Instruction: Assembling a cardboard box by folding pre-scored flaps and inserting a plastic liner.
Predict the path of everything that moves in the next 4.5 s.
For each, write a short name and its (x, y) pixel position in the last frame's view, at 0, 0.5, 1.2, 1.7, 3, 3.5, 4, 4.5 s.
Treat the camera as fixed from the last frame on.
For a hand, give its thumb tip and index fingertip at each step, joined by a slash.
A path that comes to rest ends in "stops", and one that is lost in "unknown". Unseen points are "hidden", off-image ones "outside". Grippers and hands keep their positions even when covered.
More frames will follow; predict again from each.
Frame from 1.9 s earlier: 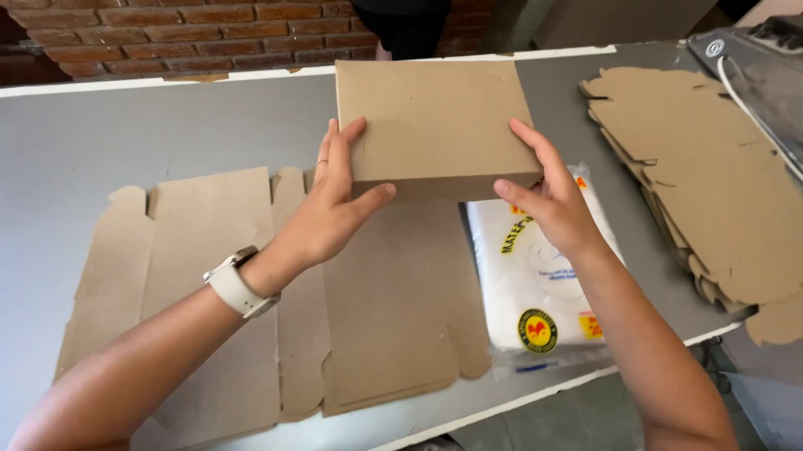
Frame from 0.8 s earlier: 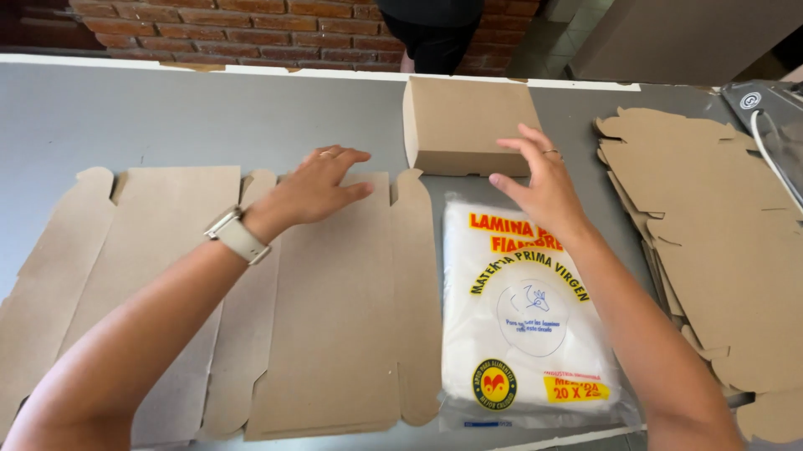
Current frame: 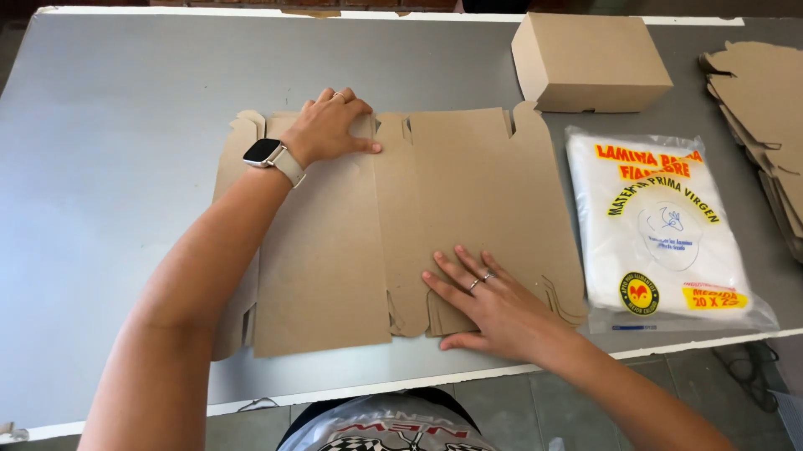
left hand: (380, 151)/(368, 113) (395, 145)/(363, 119) (282, 178)/(257, 115) (336, 193)/(332, 99) (320, 185)/(296, 148) stops
right hand: (441, 350)/(427, 278) (451, 351)/(438, 288) (409, 215)/(401, 166) (360, 158)/(356, 110) (401, 160)/(391, 98) (402, 172)/(396, 153) (425, 204)/(427, 148) (447, 154)/(456, 108)

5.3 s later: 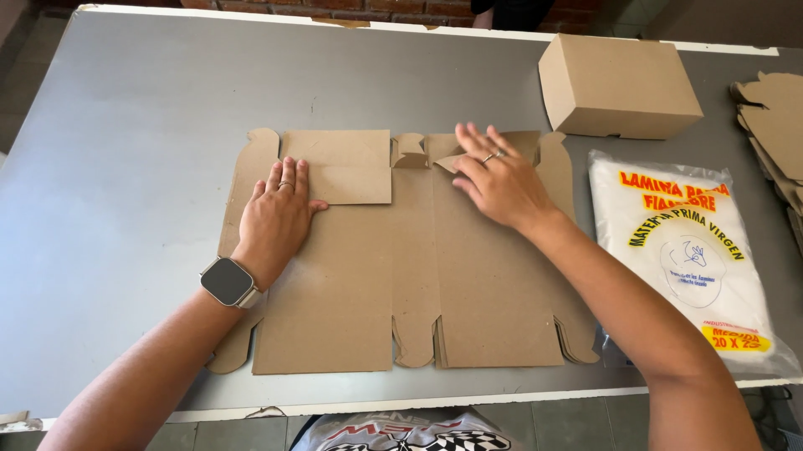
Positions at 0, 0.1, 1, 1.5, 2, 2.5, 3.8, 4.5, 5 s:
left hand: (327, 203)/(301, 165) (327, 203)/(301, 165) (326, 202)/(300, 164) (326, 203)/(301, 165) (330, 207)/(320, 167) (329, 206)/(320, 166) (341, 236)/(357, 197) (354, 382)/(368, 303) (359, 299)/(383, 262)
right hand: (450, 181)/(456, 164) (448, 202)/(459, 194) (432, 240)/(441, 171) (488, 227)/(501, 170) (448, 230)/(454, 172) (552, 156)/(547, 129) (486, 395)/(475, 302) (489, 286)/(495, 294) (441, 285)/(430, 243)

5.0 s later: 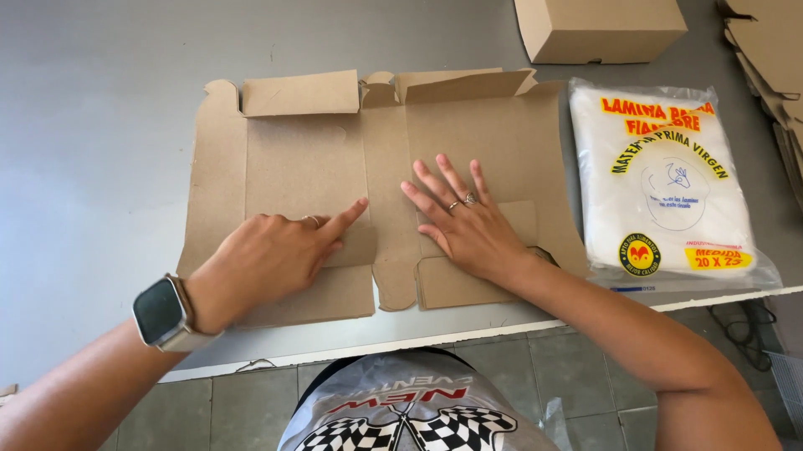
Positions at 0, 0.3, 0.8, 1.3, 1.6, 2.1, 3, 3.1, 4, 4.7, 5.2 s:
left hand: (331, 246)/(355, 208) (385, 266)/(397, 210) (339, 265)/(355, 213) (345, 278)/(356, 216) (345, 279)/(355, 215) (346, 278)/(355, 215) (346, 278)/(355, 214) (346, 278)/(355, 214) (343, 274)/(355, 215) (300, 297)/(308, 235) (247, 338)/(232, 248)
right hand: (418, 229)/(403, 186) (413, 264)/(401, 196) (434, 248)/(416, 210) (401, 303)/(399, 262) (399, 313)/(398, 260) (404, 284)/(420, 289) (391, 313)/(383, 274) (390, 304)/(379, 275) (402, 257)/(370, 257) (387, 293)/(340, 272) (383, 295)/(340, 273)

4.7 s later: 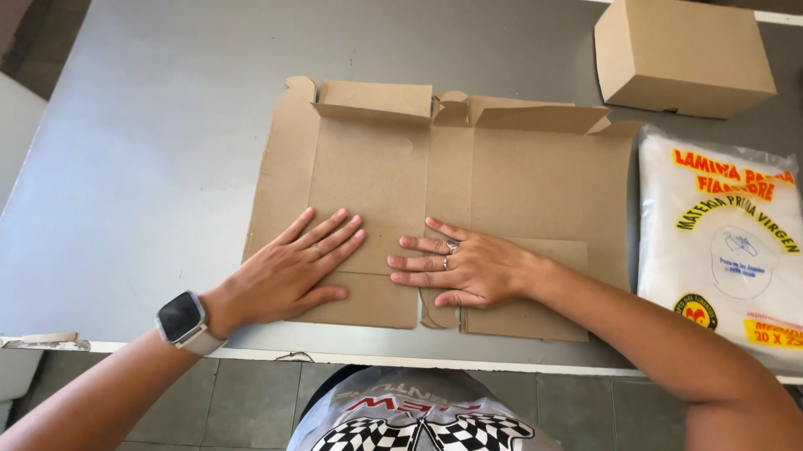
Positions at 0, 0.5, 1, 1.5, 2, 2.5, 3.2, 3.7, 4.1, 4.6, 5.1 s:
left hand: (351, 296)/(368, 237) (292, 326)/(292, 237) (276, 264)/(278, 254) (286, 239)/(330, 198) (273, 180)/(293, 142) (300, 141)/(311, 96) (300, 140)/(312, 87) (302, 142)/(316, 87) (301, 141)/(303, 85) (324, 160)/(314, 123) (316, 166)/(308, 122)
right hand: (437, 308)/(394, 279) (433, 309)/(393, 280) (433, 308)/(394, 280) (434, 306)/(393, 278) (435, 304)/(394, 277) (433, 301)/(395, 278) (433, 301)/(395, 277) (434, 301)/(396, 277) (433, 301)/(395, 277) (436, 303)/(396, 278) (449, 303)/(413, 261)

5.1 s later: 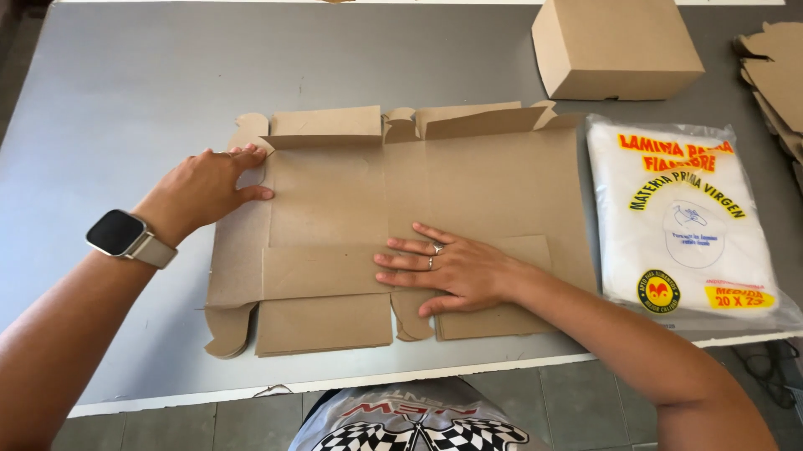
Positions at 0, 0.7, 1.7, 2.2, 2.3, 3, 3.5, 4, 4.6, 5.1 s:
pre-scored cardboard box blank: (403, 215) (421, 216) (409, 207) (408, 205) (407, 205) (419, 201) (414, 206) stops
left hand: (274, 198)/(261, 154) (454, 225)/(431, 153) (509, 253)/(516, 224) (503, 252)/(527, 223) (504, 253)/(525, 222) (539, 315)/(548, 282) (521, 360)/(544, 300) (463, 222)/(495, 191) (433, 360)/(474, 316) (521, 302)/(492, 303)
right hand: (418, 317)/(378, 280) (600, 150)/(602, 109) (566, 255)/(567, 237) (551, 259)/(559, 195) (546, 258)/(550, 189) (591, 242)/(559, 237) (464, 183)/(435, 140) (457, 164)/(435, 130) (458, 158)/(444, 122) (502, 160)/(505, 117)

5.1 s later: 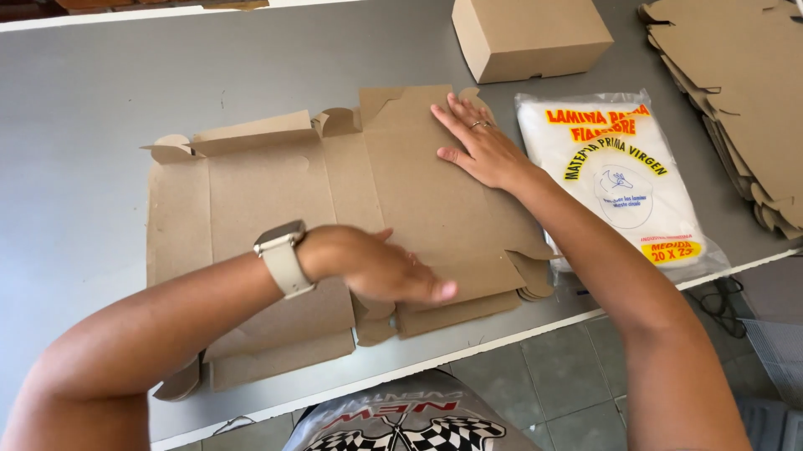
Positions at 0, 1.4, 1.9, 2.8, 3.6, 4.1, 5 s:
pre-scored cardboard box blank: (351, 215) (349, 214) (343, 212) (350, 212) (328, 224) (291, 231) (279, 229)
left hand: (460, 291)/(443, 294) (431, 149)/(426, 112) (422, 179)/(417, 140) (379, 248)/(347, 162) (364, 255)/(348, 185) (269, 222)/(235, 155) (233, 167)/(204, 123)
right hand: (436, 151)/(433, 108) (424, 254)/(447, 192) (404, 136)/(410, 99) (445, 212)/(474, 156) (358, 197)/(352, 142) (274, 251)/(293, 170) (295, 284)/(282, 193)

